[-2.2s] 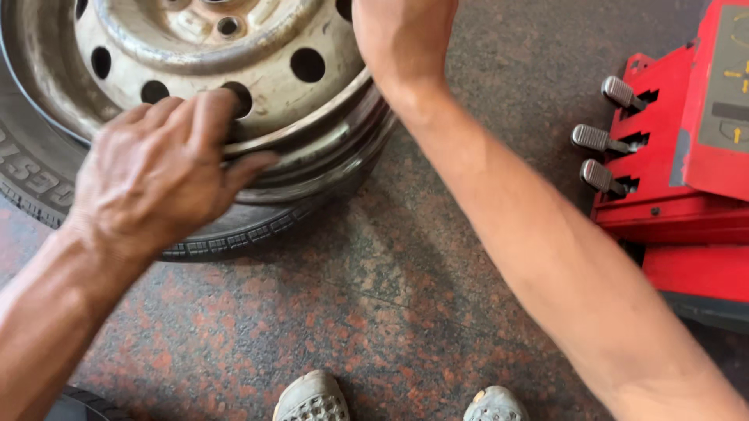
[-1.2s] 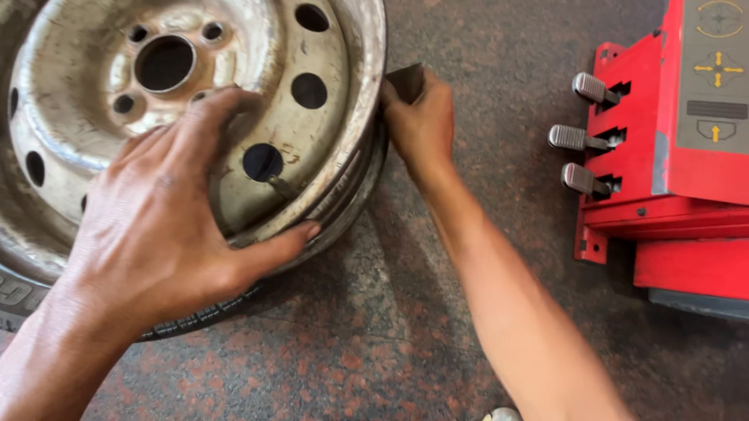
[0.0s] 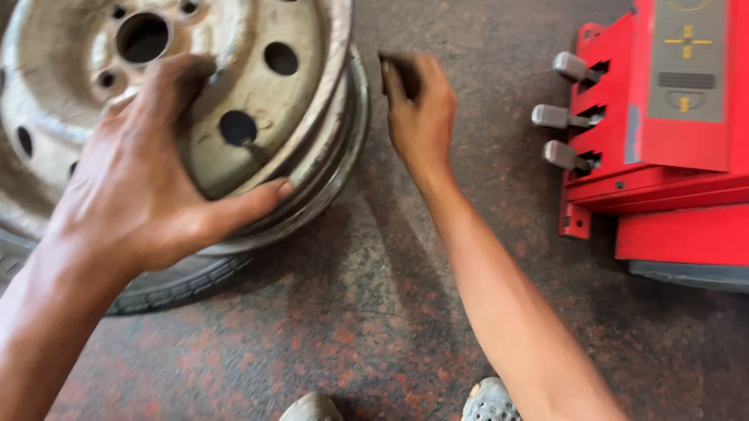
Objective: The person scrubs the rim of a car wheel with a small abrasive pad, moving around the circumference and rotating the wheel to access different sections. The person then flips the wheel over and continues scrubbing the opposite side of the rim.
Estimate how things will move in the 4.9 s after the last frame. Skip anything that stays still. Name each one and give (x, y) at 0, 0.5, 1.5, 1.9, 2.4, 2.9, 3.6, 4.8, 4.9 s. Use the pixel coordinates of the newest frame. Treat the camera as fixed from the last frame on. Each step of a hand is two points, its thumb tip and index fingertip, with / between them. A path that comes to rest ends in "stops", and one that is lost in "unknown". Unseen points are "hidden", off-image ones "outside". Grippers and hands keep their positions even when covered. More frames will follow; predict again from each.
steel wheel rim: (161, 80) (160, 80) (165, 96) (169, 80) (164, 79) (166, 81) (175, 86) (176, 82) (160, 71)
small dark abrasive pad: (401, 75) (378, 149) (380, 108) (382, 90) (389, 124) (396, 83) (397, 103) (371, 187) (284, 276)
left hand: (273, 192)/(194, 60) (281, 209)/(206, 71) (284, 198)/(213, 74) (288, 200)/(214, 73) (284, 204)/(215, 68) (286, 193)/(215, 62) (294, 195)/(224, 60) (293, 190)/(223, 59) (291, 190)/(215, 65)
right hand: (380, 79)/(383, 72) (361, 141)/(361, 110) (365, 134)/(360, 110) (369, 108)/(364, 86) (376, 120)/(368, 100) (372, 105)/(376, 108) (372, 117)/(380, 125) (349, 179)/(390, 172) (290, 249)/(300, 251)

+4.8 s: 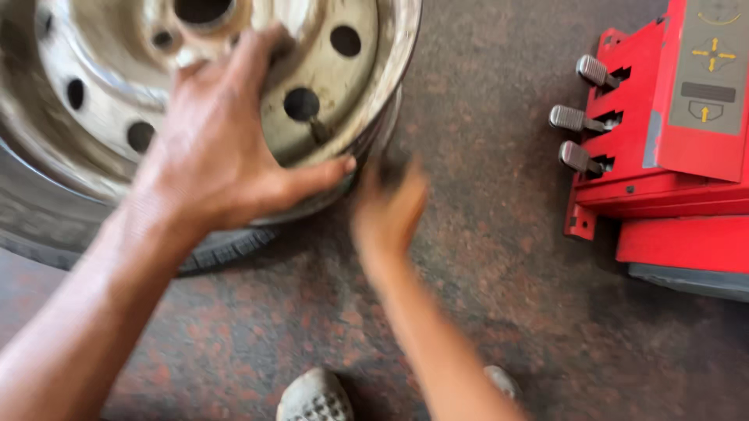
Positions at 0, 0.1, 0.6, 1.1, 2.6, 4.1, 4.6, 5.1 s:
steel wheel rim: (213, 49) (198, 36) (209, 67) (239, 79) (263, 60) (246, 49) stops
small dark abrasive pad: (392, 173) (301, 254) (473, 142) hidden hidden (426, 108) (426, 97) (420, 127)
left hand: (329, 167)/(271, 29) (328, 168)/(261, 34) outside outside (167, 41)/(119, 43) (379, 151)/(325, 160) (373, 156)/(321, 163) (375, 157)/(324, 162)
right hand: (371, 163)/(411, 159) (309, 228)/(317, 231) (500, 146)/(482, 135) (439, 96)/(400, 91) outside (404, 97)/(410, 107) stops

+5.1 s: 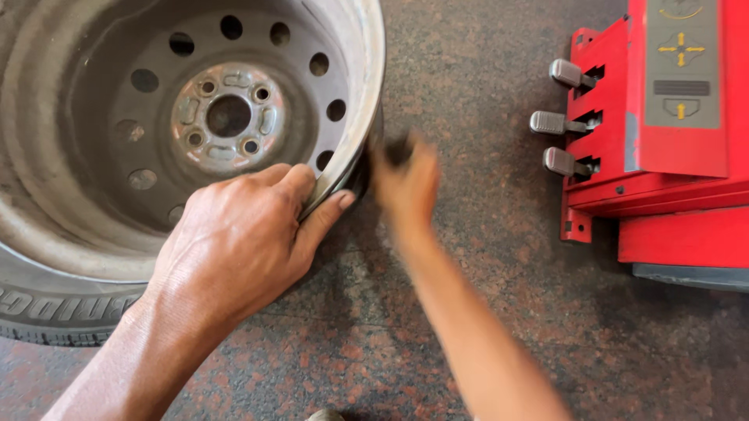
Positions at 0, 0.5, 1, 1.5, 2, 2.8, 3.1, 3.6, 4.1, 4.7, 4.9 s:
steel wheel rim: (193, 111) (189, 113) (188, 109) (184, 113) (171, 120) (181, 115) (186, 116) (178, 111) (184, 118) (178, 114) (176, 111)
small dark abrasive pad: (398, 150) (399, 63) (377, 197) (395, 107) (391, 153) (378, 126) (381, 148) (363, 211) (376, 149) (375, 174) (379, 169)
left hand: (342, 199)/(292, 208) (342, 201)/(297, 209) (325, 204)/(273, 210) (321, 202)/(266, 210) (318, 184)/(270, 195) (322, 200)/(274, 211) (322, 202)/(278, 210) (325, 202)/(274, 210) (323, 203)/(272, 211) (328, 203)/(278, 206) (326, 205)/(280, 210)
right hand: (376, 123)/(390, 128) (373, 92)/(384, 97) (368, 149)/(385, 147) (365, 113)/(374, 120) (367, 166)/(369, 157) (370, 146)/(366, 114) (368, 151)/(367, 117) (360, 182)/(362, 145) (366, 155)/(365, 121) (378, 154)/(367, 118) (379, 168)/(378, 123)

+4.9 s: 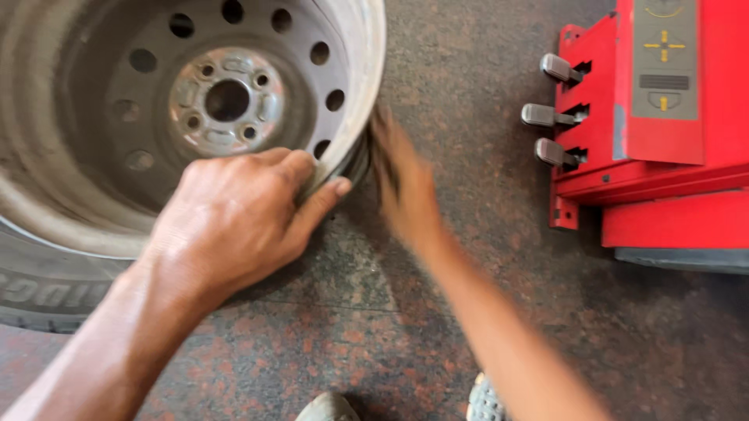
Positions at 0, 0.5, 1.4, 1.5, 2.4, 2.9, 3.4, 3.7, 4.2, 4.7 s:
steel wheel rim: (193, 96) (203, 99) (193, 99) (199, 103) (194, 98) (195, 110) (200, 105) (197, 102) (192, 110) (198, 119)
small dark abrasive pad: (382, 158) (380, 161) (367, 190) (377, 160) (379, 78) (394, 56) (385, 164) (391, 155) (401, 115) (392, 96)
left hand: (339, 190)/(292, 196) (340, 191)/(291, 195) (342, 187)/(293, 189) (340, 185)/(289, 193) (330, 185)/(278, 198) (338, 181)/(284, 189) (339, 187)/(286, 193) (341, 187)/(289, 193) (343, 176)/(290, 182) (340, 175)/(292, 184)
right hand: (381, 157)/(381, 113) (371, 143)/(370, 108) (372, 177)/(368, 135) (375, 154)/(370, 115) (377, 81)/(366, 69) (374, 75)/(378, 70) (366, 133)/(375, 128) (368, 142)/(379, 137) (388, 122)/(378, 102) (390, 147)/(371, 115)

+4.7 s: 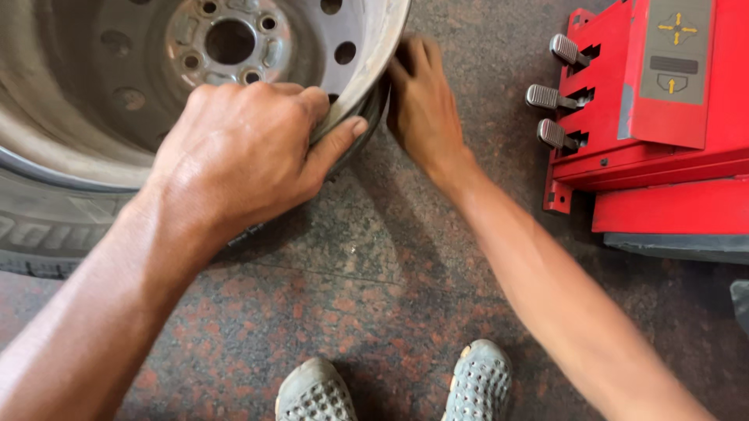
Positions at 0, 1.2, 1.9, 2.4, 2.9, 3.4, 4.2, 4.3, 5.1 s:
steel wheel rim: (201, 49) (178, 45) (186, 40) (186, 35) (196, 46) (192, 40) (195, 51) (194, 52) (185, 45)
small dark abrasive pad: (404, 56) (380, 109) (388, 91) (361, 164) (376, 93) (367, 157) (377, 127) (378, 99) (396, 60)
left hand: (351, 127)/(297, 136) (349, 124)/(273, 167) (347, 133)/(274, 177) (349, 138)/(274, 177) (342, 142)/(267, 182) (354, 130)/(274, 171) stops
right hand: (396, 111)/(380, 75) (385, 120)/(371, 75) (386, 105)/(371, 72) (362, 135)/(373, 91) (380, 103)/(375, 70) (371, 114)/(372, 79) (372, 105)/(374, 72) (371, 110)/(377, 76) (380, 62)/(380, 49)

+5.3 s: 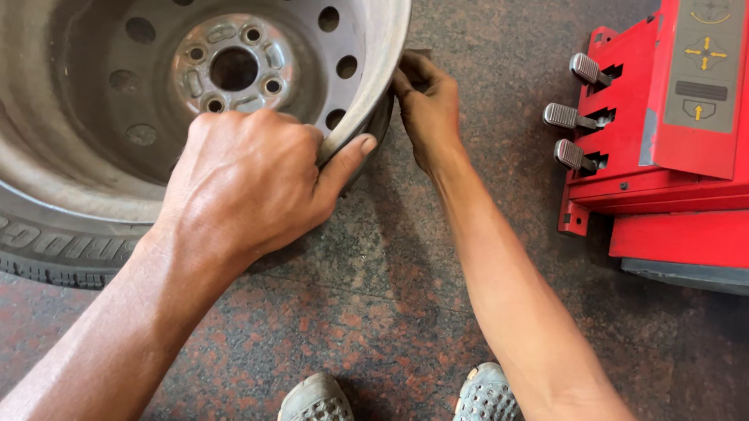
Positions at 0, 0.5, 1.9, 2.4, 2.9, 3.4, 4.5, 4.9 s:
small dark abrasive pad: (415, 66) (411, 113) (409, 119) (396, 152) (411, 55) (399, 139) (399, 142) (406, 97)
left hand: (364, 148)/(292, 181) (366, 148)/(291, 183) (365, 155)/(290, 190) (362, 154)/(286, 188) (353, 164)/(282, 198) (345, 169)/(276, 196) (354, 163)/(285, 191) (355, 164)/(283, 192)
right hand: (397, 67)/(400, 49) (389, 82)/(396, 87) (377, 110)/(396, 105) (384, 114)/(395, 106) (385, 76)/(407, 69) (390, 109)/(399, 99) (381, 103)/(396, 99) (375, 80)/(409, 67)

